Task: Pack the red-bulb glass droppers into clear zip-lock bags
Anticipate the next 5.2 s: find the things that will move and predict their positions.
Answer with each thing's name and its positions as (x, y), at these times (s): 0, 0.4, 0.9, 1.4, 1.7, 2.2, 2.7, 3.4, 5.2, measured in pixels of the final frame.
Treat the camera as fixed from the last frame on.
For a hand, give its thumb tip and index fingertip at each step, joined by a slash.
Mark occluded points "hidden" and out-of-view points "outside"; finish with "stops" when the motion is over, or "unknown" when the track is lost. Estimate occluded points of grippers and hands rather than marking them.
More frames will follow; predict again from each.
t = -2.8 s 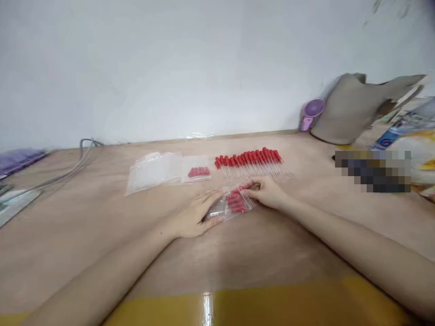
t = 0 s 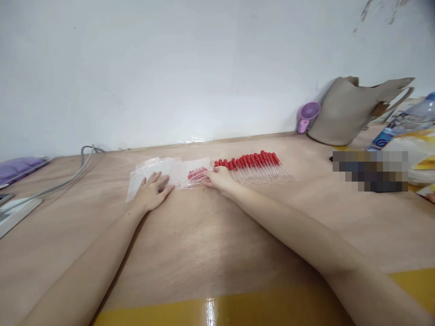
clear zip-lock bag: hidden (157, 173) (223, 217) (221, 211) (221, 211) (222, 211) (221, 210) (225, 205) (231, 203)
red-bulb glass dropper: hidden hidden hidden (250, 161) (254, 184) (244, 199) (240, 208) (232, 209) (231, 214)
left hand: (170, 184)/(166, 175) (157, 170)/(159, 170) (225, 227)/(231, 212) (226, 226)/(225, 205) (226, 228)/(231, 208) (227, 228)/(231, 199) (223, 221)/(230, 201) (222, 223)/(229, 204) (221, 219)/(227, 204)
right hand: (203, 173)/(206, 173) (246, 167)/(246, 169) (249, 165)/(250, 166) (247, 159)/(251, 152) (249, 181)/(261, 161) (249, 190)/(249, 187) (251, 207)/(249, 202) (246, 201)/(244, 198) (240, 160)/(242, 165)

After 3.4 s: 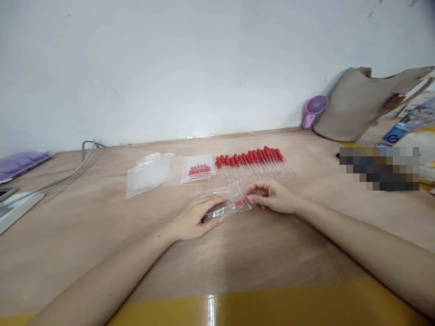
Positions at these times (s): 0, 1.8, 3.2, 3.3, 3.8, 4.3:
red-bulb glass dropper: hidden (246, 159) (238, 204) (237, 203) (232, 205) (232, 204)
left hand: (222, 220)/(229, 200) (221, 216)/(228, 201) (222, 218)/(229, 196) (222, 218)/(229, 197) (222, 218)/(220, 211) (222, 216)/(228, 203)
right hand: (248, 198)/(245, 195) (242, 157)/(243, 161) (251, 202)/(248, 201) (250, 200)/(249, 202) (252, 176)/(251, 175) (235, 166)/(235, 161)

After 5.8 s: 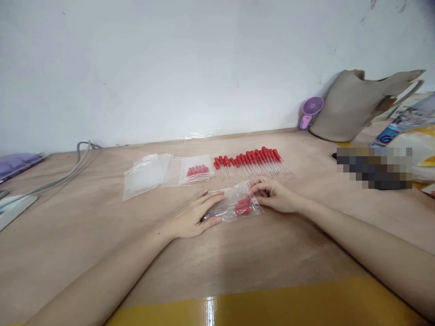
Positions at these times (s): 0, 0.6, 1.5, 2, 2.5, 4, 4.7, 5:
red-bulb glass dropper: hidden hidden hidden (252, 187) (241, 198) (229, 202) stops
red-bulb glass dropper: hidden hidden hidden hidden hidden (256, 158) (249, 190) (243, 195)
right hand: (250, 200)/(251, 199) (244, 170)/(245, 171) unknown

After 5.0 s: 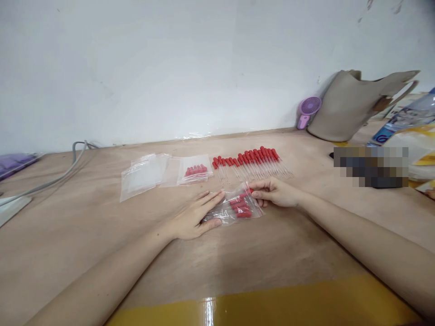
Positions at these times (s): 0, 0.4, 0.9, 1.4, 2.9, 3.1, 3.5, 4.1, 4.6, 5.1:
clear zip-lock bag: (231, 205) (230, 204) (232, 203) (235, 199) (192, 165) stops
clear zip-lock bag: hidden hidden hidden hidden (149, 172) (152, 170) (166, 157) (227, 211) stops
red-bulb glass dropper: (241, 195) (235, 194) (227, 197) (228, 193) hidden hidden hidden hidden hidden hidden
left hand: (220, 222)/(226, 193) (220, 222)/(225, 193) (220, 222)/(228, 195) (220, 216)/(228, 196) (167, 173)/(167, 170) (169, 175)/(171, 174) (156, 150)/(159, 145) (224, 228)/(234, 207) (226, 238)/(235, 212) (224, 223)/(236, 212)
right hand: (251, 198)/(244, 195) (244, 192)/(247, 189) (245, 184)/(246, 187) (241, 190)/(239, 190) (248, 190)/(251, 190) (248, 190)/(251, 190) (247, 190)/(250, 191) (241, 175)/(238, 175) (230, 162)/(230, 158) (254, 178)/(260, 164)

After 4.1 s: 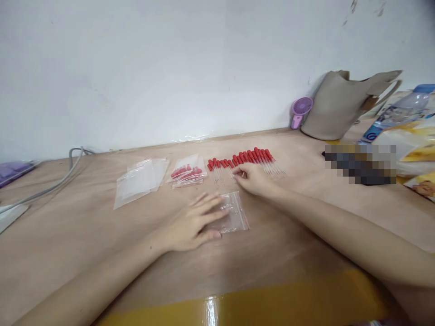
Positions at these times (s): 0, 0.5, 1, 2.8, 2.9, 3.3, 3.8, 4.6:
clear zip-lock bag: (221, 213) (218, 211) (219, 211) (226, 210) (226, 209) (229, 208) stops
red-bulb glass dropper: hidden hidden (252, 181) (227, 217) (228, 216) (232, 214) stops
red-bulb glass dropper: hidden hidden hidden hidden hidden hidden (246, 164) (249, 202)
left hand: (218, 229)/(229, 208) (221, 239)/(230, 214) (219, 224)/(231, 213) (221, 227)/(227, 209) (220, 225)/(228, 211) stops
right hand: (235, 176)/(233, 176) (225, 164)/(225, 160) (248, 179)/(254, 165) (244, 216)/(238, 217) (246, 215)/(240, 217) (233, 171)/(233, 170) (246, 164)/(243, 151) (257, 203)/(256, 200)

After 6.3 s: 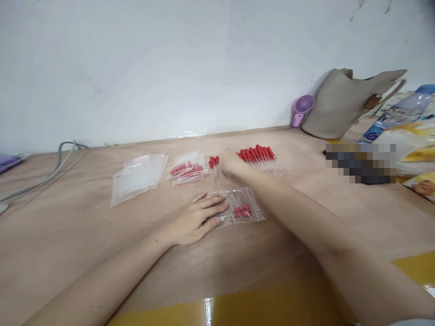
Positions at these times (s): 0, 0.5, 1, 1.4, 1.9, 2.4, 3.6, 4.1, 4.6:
red-bulb glass dropper: hidden (267, 177) (253, 196) (238, 201) (233, 204) (233, 204) (233, 206) (231, 205) hidden
red-bulb glass dropper: hidden (219, 167) (219, 167) (219, 167) (219, 167) (225, 165) (245, 199) (231, 200) hidden
right hand: (225, 160)/(224, 154) (269, 168)/(271, 162) (258, 197)/(257, 193) (247, 198)/(249, 199) (229, 171)/(229, 168) (224, 164)/(222, 157) (258, 198)/(255, 194) (248, 194)/(247, 196) (211, 170)/(215, 164)

